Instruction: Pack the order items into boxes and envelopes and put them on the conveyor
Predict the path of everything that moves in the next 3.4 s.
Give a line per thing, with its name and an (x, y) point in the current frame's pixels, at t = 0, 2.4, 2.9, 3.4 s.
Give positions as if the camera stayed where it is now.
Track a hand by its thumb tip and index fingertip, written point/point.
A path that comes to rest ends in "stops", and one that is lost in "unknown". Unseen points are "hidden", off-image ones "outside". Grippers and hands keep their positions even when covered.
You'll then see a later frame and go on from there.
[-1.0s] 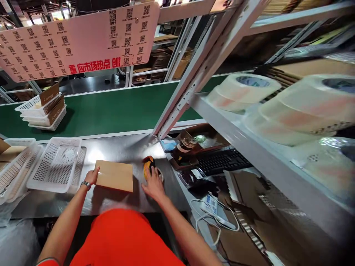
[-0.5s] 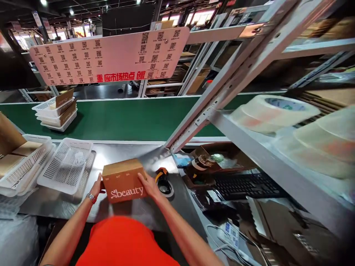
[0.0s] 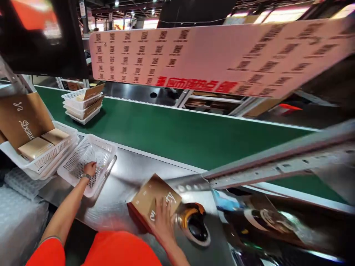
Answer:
brown beauty-logo cardboard box: (154, 202) (171, 186) stops
white shipping label: hidden (156, 207) (166, 217) (159, 200)
left hand: (96, 165)/(97, 164) (153, 207)/(148, 187) (161, 214)/(155, 211) (160, 198)/(154, 195)
right hand: (147, 209)/(157, 195) (159, 211)/(157, 210) (181, 209)/(172, 202) (169, 224)/(162, 222)

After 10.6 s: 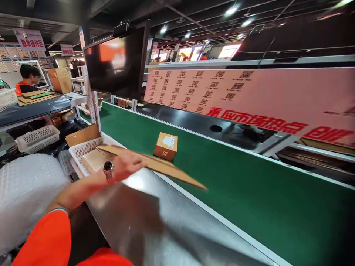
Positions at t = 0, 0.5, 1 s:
brown beauty-logo cardboard box: (155, 165) (163, 235) (177, 244)
left hand: (139, 165)/(144, 164) (143, 185)/(131, 173) (166, 222)/(160, 194)

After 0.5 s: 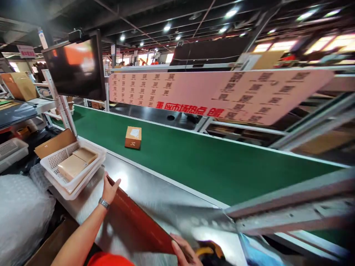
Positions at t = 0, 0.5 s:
brown beauty-logo cardboard box: (140, 218) (150, 221)
left hand: (119, 179)/(109, 171) (140, 205)/(134, 182)

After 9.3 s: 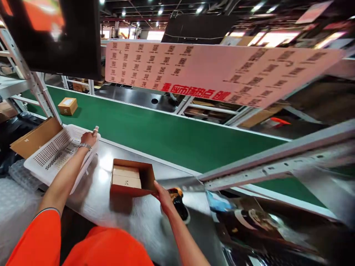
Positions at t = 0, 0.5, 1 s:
small pale product item: (95, 132) (137, 186) hidden
left hand: (99, 137)/(97, 140) (139, 177)/(133, 170) (127, 190)/(120, 185)
right hand: (153, 182)/(150, 182) (155, 187)/(150, 186) (140, 180)/(142, 174)

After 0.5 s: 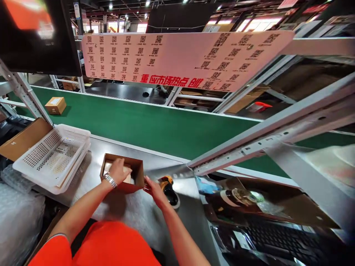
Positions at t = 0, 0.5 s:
left hand: (128, 169)/(123, 162) (119, 182)/(112, 178)
right hand: (144, 176)/(140, 176) (130, 171)/(134, 165)

